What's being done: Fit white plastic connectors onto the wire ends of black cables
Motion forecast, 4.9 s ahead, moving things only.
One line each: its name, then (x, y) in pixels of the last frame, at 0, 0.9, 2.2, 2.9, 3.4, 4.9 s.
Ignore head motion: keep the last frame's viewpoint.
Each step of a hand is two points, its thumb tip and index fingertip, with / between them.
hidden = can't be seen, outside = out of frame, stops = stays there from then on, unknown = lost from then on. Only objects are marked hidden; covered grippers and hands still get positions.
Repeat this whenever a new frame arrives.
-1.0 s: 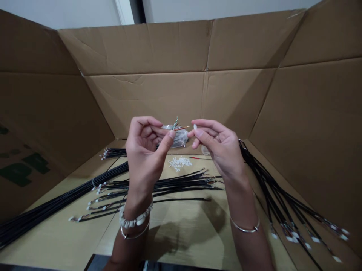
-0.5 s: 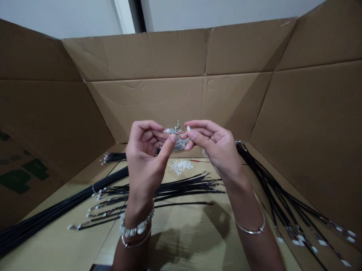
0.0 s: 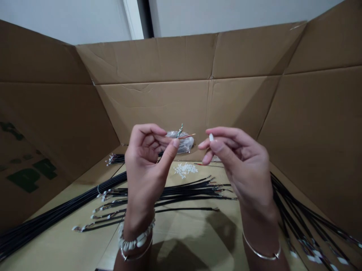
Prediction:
black cable with colored wire ends: (176, 139) (174, 157) (171, 155) (172, 153) (172, 152) (175, 150)
small white plastic connector: (211, 138) (206, 145) (209, 150) (202, 146) stops
left hand: (186, 138)/(165, 133) (192, 149)/(180, 144) (188, 151)/(193, 156) (188, 147)/(191, 153) (191, 147)/(192, 152) (193, 143)/(194, 146)
right hand: (206, 142)/(209, 134) (203, 147)/(204, 147) (205, 154)/(205, 150) (197, 150)/(198, 142) (196, 150)/(199, 145) (196, 148)/(202, 145)

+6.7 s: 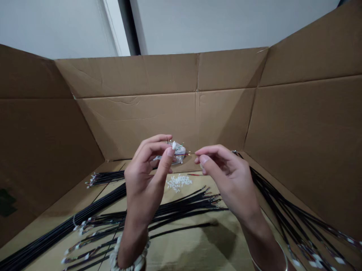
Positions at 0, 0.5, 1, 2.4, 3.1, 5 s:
black cable with colored wire ends: (162, 156) (162, 156) (163, 156) (163, 156) (171, 170) (186, 164)
small white plastic connector: (174, 145) (174, 145) (174, 145) (175, 145) (164, 157) (182, 171)
left hand: (173, 148)/(175, 152) (173, 148)/(175, 151) (174, 148)/(176, 152) (174, 148)/(177, 152) (160, 152)/(167, 159) (176, 165)/(184, 170)
right hand: (200, 156)/(194, 157) (195, 160)/(190, 161) (196, 159)/(190, 158) (197, 163)/(190, 156) (190, 188)/(175, 187) (203, 168)/(201, 172)

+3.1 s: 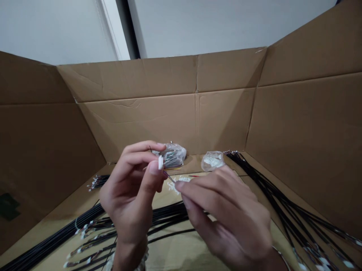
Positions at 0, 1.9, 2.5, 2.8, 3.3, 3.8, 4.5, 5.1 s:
black cable with colored wire ends: (167, 175) (182, 169) (172, 189) (169, 193) (178, 174) (172, 187) (191, 186) (174, 184)
small white plastic connector: (161, 162) (177, 176) (189, 162) (194, 158) (186, 152) (191, 155) (208, 165) (201, 167)
left hand: (157, 156)/(164, 164) (172, 170)/(180, 175) (187, 172)/(196, 178) (192, 177)/(202, 180) (191, 169)/(196, 177) (190, 168)/(193, 174) (205, 180)/(209, 189) (190, 175)/(197, 182)
right hand: (186, 193)/(171, 192) (200, 172)/(196, 177) (209, 163)/(202, 171) (208, 165)/(202, 173) (199, 174)/(203, 171) (199, 170)/(198, 178) (204, 162)/(207, 175) (198, 162)/(201, 177)

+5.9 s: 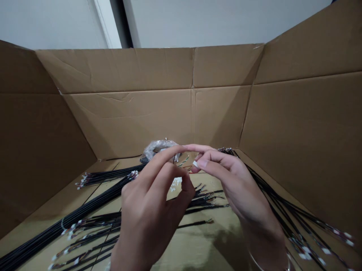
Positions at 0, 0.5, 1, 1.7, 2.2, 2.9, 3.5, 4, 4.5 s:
left hand: (180, 171)/(186, 179) (180, 170)/(186, 179) (179, 172)/(185, 181) (180, 172)/(186, 182) (178, 171)/(187, 178) (181, 169)/(189, 173) stops
right hand: (192, 161)/(192, 175) (193, 159)/(195, 175) (193, 158)/(199, 177) (193, 157)/(197, 177) (194, 159)/(196, 176) (192, 159)/(194, 178) (190, 159)/(193, 171) (190, 161)/(193, 171) (188, 161)/(191, 173)

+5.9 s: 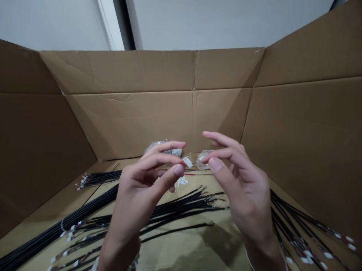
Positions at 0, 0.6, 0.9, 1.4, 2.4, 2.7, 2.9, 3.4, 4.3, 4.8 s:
black cable with colored wire ends: (170, 169) (159, 180) (159, 180) (159, 181) (160, 179) (167, 178) (168, 181) (169, 181) (165, 179) (170, 181)
small white plastic connector: (188, 162) (172, 151) (172, 151) (172, 151) (173, 148) (182, 150) (186, 152) (195, 156) (190, 153) (196, 159)
left hand: (187, 163)/(188, 172) (176, 154)/(181, 156) (178, 155)/(180, 158) (178, 157)/(180, 157) (177, 152)/(181, 153) (182, 153)/(185, 158) (183, 156)/(184, 158) (194, 170)/(195, 170) (188, 163)/(187, 169) (193, 170)/(194, 177)
right hand: (209, 157)/(201, 165) (196, 167)/(190, 168) (194, 166)/(190, 168) (195, 163)/(191, 163) (189, 169)/(188, 176) (191, 175)/(189, 183) (196, 171)/(192, 175) (198, 164)/(197, 168) (183, 162)/(184, 177) (196, 156)/(193, 167)

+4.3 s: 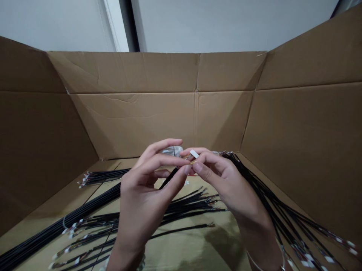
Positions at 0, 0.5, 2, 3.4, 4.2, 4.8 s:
small white plastic connector: (194, 154) (200, 159) (197, 165) stops
left hand: (193, 163)/(192, 168) (197, 170)/(198, 176) (185, 170)/(191, 175) (183, 169)/(192, 174) (184, 171)/(192, 176) (186, 169)/(197, 168)
right hand: (187, 162)/(188, 176) (200, 156)/(197, 167) (194, 160)/(196, 172) (193, 162)/(194, 169) (193, 163)/(193, 169) (198, 166)/(196, 170)

